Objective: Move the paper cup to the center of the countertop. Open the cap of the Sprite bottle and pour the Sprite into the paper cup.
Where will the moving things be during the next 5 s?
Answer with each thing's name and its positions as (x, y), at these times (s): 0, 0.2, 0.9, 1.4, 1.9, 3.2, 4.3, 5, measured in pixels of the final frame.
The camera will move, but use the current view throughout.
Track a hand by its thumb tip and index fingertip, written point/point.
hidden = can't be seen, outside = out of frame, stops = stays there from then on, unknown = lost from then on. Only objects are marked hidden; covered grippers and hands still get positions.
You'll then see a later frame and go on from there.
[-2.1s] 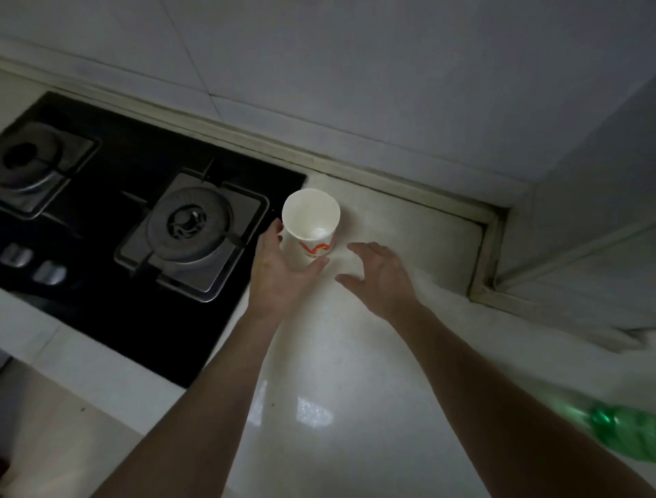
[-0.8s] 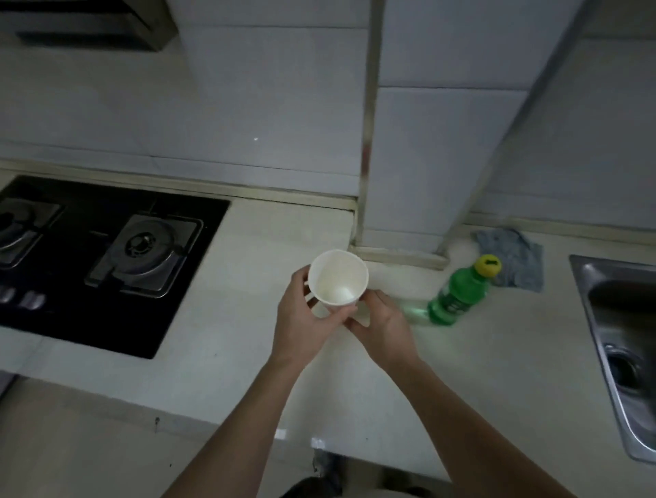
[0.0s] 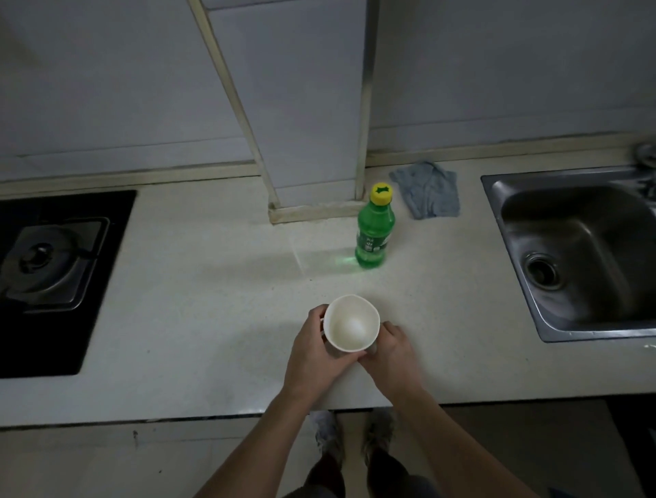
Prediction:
green Sprite bottle: (374, 231) (374, 231) (372, 236) (377, 229) (350, 91) (305, 93) (313, 122) (320, 147)
yellow bottle cap: (381, 193) (381, 193) (386, 182) (389, 180) outside outside outside outside
left hand: (372, 352)/(334, 307) (372, 356)/(335, 302) (392, 246)/(370, 208) (406, 240)/(392, 211) (401, 82)/(366, 48) (351, 40)/outside (361, 74)/(321, 28) (358, 135)/(308, 59)
right hand: (362, 370)/(369, 348) (359, 372)/(366, 350) (380, 173)/(404, 182) (372, 167)/(404, 182) outside unknown

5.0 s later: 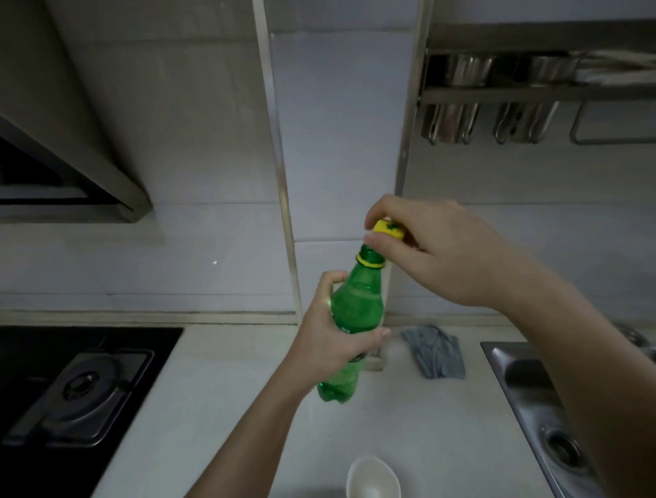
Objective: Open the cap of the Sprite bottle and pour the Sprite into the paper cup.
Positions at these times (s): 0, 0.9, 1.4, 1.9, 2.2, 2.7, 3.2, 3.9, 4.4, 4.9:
green Sprite bottle: (354, 322) outside outside outside outside outside outside outside stops
yellow bottle cap: (388, 230) (440, 486) (443, 496) stops
left hand: (388, 334)/(360, 291) outside/(331, 481) outside outside outside outside outside outside stops
right hand: (368, 231)/(369, 231) outside/(440, 485) outside/(440, 476) stops

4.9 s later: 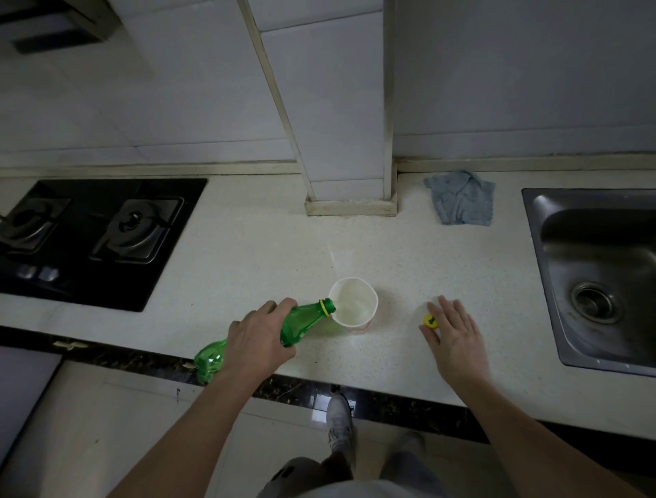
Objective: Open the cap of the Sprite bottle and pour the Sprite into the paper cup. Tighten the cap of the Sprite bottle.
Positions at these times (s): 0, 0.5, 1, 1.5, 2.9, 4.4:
green Sprite bottle: (268, 337) (278, 331) (282, 250) (262, 162) (303, 149) (344, 110)
yellow bottle cap: (430, 320) (429, 326) (389, 200) (266, 70) outside outside
left hand: (293, 345)/(293, 307) (300, 343)/(300, 306) (303, 265)/(287, 226) (295, 174)/(271, 123) (349, 146)/(330, 81) (392, 119)/(387, 28)
right hand: (425, 329)/(433, 307) (429, 340)/(434, 323) (382, 210)/(386, 191) (265, 79)/(255, 56) outside/(359, 8) outside

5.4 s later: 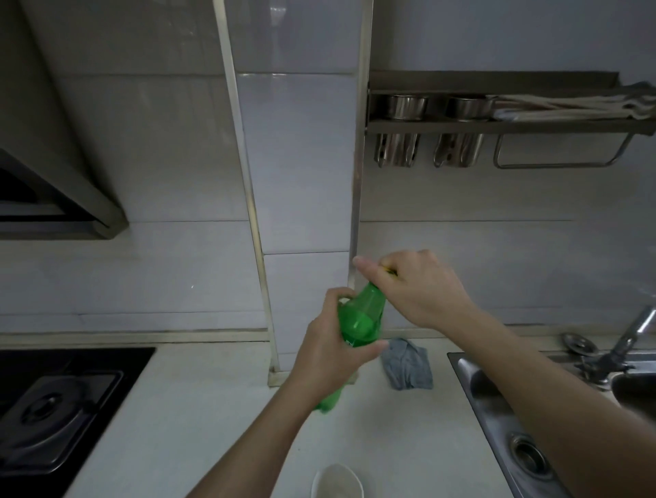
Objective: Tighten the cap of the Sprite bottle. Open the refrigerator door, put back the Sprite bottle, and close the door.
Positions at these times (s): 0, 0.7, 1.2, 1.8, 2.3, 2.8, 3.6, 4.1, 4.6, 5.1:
green Sprite bottle: (354, 337) (348, 295) (325, 308) (222, 396) outside hidden hidden hidden hidden hidden
yellow bottle cap: (390, 272) (345, 227) (327, 252) (201, 325) outside hidden hidden hidden hidden hidden
left hand: (390, 343)/(359, 301) (375, 292)/(354, 261) (351, 307)/(325, 278) (258, 378)/(203, 362) outside unknown
right hand: (361, 256)/(398, 291) (351, 373)/(359, 341) (329, 381)/(338, 350) (239, 483)/(243, 440) outside unknown

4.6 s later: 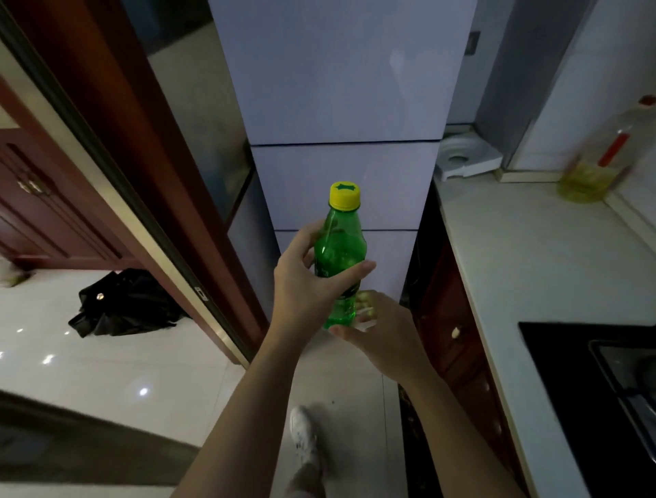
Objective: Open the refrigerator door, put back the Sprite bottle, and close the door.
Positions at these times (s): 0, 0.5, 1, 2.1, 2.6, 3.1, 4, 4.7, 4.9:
green Sprite bottle: (340, 259) (286, 136) (253, 62) (188, 43) (176, 36) (138, 33) (231, 92) (297, 21) (298, 7)
yellow bottle cap: (344, 196) (277, 79) outside outside outside outside outside outside outside
upper refrigerator door: (343, 70) (343, 70) (343, 70) outside outside outside outside outside outside
left hand: (368, 264)/(339, 228) (300, 133)/(281, 112) (267, 49)/(247, 35) (201, 17)/(171, 0) (187, 1)/outside outside (253, 58)/(230, 34) outside outside
right hand: (332, 326)/(345, 307) (284, 194)/(295, 177) (257, 121)/(265, 112) (211, 22)/(216, 22) (216, 41)/(213, 28) (193, 47)/(209, 46) (347, 117)/(358, 128) (303, 117)/(321, 96) (307, 102)/(321, 87)

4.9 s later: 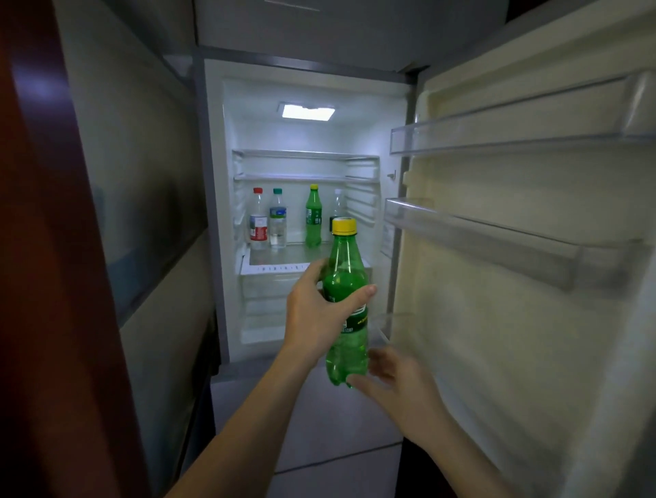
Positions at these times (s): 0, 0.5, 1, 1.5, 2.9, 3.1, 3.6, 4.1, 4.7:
green Sprite bottle: (345, 304) (338, 257) (337, 235) (331, 230) stops
yellow bottle cap: (344, 226) (342, 197) (339, 192) (333, 194) stops
left hand: (376, 290)/(350, 269) (362, 244)/(342, 230) (355, 224)/(336, 215) (344, 224)/(333, 214) (322, 247)/(311, 238) (320, 257)/(315, 250) (316, 279)/(308, 268) (362, 328)/(359, 313) (545, 474)/(534, 434)
right hand: (347, 383)/(356, 361) (336, 313)/(345, 305) (332, 274)/(339, 274) (328, 261)/(335, 262) (330, 254)/(337, 252) (329, 258)/(335, 256) (330, 275)/(335, 268) (370, 319)/(378, 311) (571, 489)/(557, 439)

